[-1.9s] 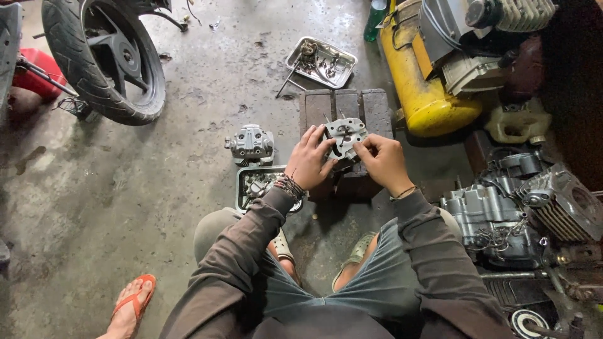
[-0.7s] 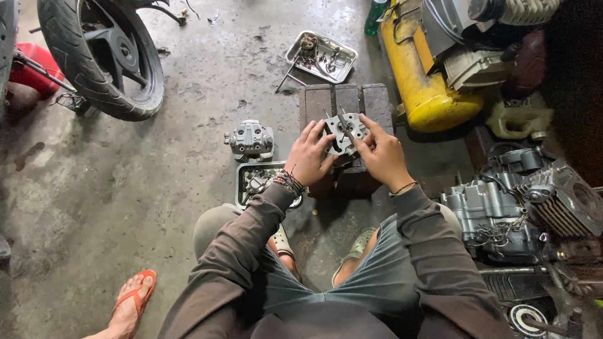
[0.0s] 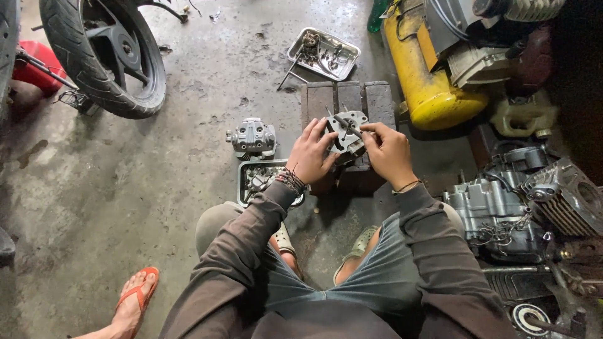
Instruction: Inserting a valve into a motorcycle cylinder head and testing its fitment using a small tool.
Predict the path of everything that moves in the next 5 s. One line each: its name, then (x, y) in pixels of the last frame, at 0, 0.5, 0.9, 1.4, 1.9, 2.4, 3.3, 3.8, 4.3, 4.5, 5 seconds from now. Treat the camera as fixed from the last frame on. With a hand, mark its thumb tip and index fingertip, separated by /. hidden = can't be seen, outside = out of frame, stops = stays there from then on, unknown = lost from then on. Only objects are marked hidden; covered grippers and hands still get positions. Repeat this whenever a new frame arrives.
right hand: (364, 135)/(360, 129) (357, 138)/(358, 132) (357, 139)/(359, 133) (357, 138)/(358, 133) (356, 139)/(358, 133) (361, 138)/(363, 135) (355, 140)/(357, 136) (356, 140)/(355, 134) (360, 133)/(377, 107) (357, 136)/(363, 114) (366, 128)/(372, 143)

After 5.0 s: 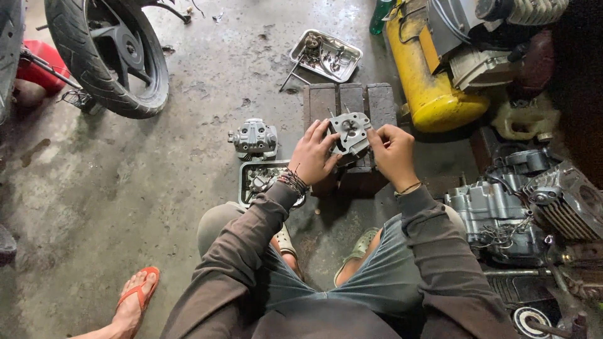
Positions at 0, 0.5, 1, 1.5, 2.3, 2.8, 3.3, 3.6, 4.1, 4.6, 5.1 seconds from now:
right hand: (369, 129)/(374, 144) (366, 131)/(369, 139) (366, 133)/(370, 128) (352, 147)/(352, 132) (350, 142)/(358, 118) (367, 130)/(374, 140) (361, 136)/(364, 137) (364, 135)/(370, 116) (363, 133)/(367, 141) (362, 136)/(364, 134) (367, 136)/(383, 107)

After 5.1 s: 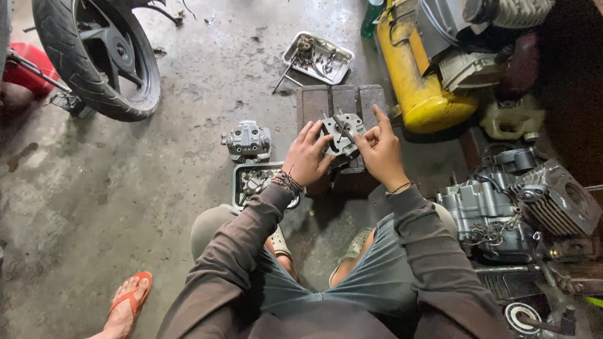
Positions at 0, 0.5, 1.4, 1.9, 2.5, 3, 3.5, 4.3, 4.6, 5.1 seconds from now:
right hand: (359, 137)/(375, 108) (365, 133)/(367, 113) (361, 134)/(359, 123) (361, 134)/(359, 122) (362, 134)/(360, 122) (360, 134)/(359, 123) (348, 138)/(353, 113) (372, 127)/(371, 129) (365, 133)/(365, 131) (354, 137)/(356, 115)

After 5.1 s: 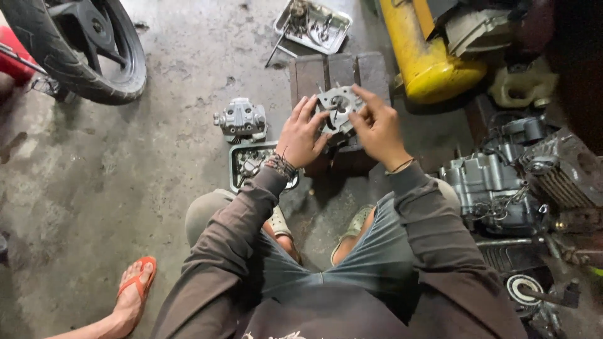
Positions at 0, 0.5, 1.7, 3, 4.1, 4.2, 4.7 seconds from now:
metal T-handle valve tool: (341, 109) (338, 107) (396, 67) (392, 66) (383, 72) (381, 72) (374, 72)
right hand: (352, 112)/(354, 88) (343, 115)/(341, 106) (410, 59)/(402, 49) (403, 60)/(399, 49) (391, 69)/(388, 57) (386, 70)/(382, 60) (376, 75)/(377, 52)

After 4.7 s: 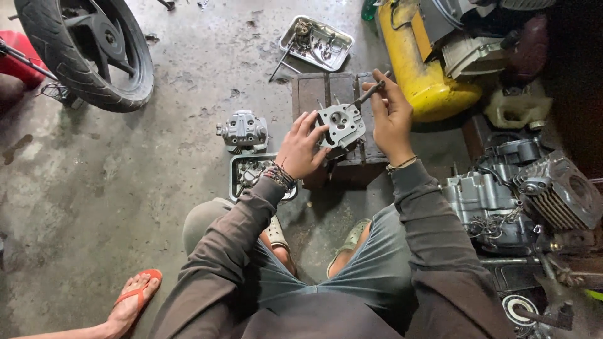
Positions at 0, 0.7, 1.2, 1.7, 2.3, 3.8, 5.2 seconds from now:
metal T-handle valve tool: (371, 91) (350, 89) (349, 89) (345, 91) (349, 84) (363, 104) (358, 109)
right hand: (373, 94)/(374, 72) (346, 108)/(352, 75) (346, 109)/(356, 75) (341, 114)/(355, 76) (349, 101)/(358, 72) (362, 105)/(359, 86) (358, 116)/(359, 109)

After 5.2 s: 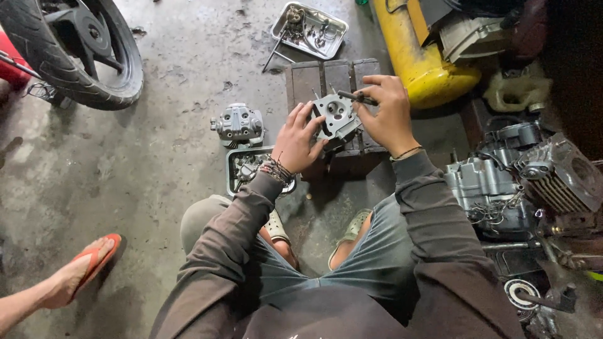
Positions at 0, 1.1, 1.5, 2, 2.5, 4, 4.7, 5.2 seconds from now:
right hand: (355, 104)/(356, 97) (349, 117)/(355, 111) (341, 115)/(349, 112) (346, 116)/(351, 108) (343, 117)/(353, 112) (347, 118)/(348, 112) (344, 116)/(346, 108) (350, 114)/(346, 108)

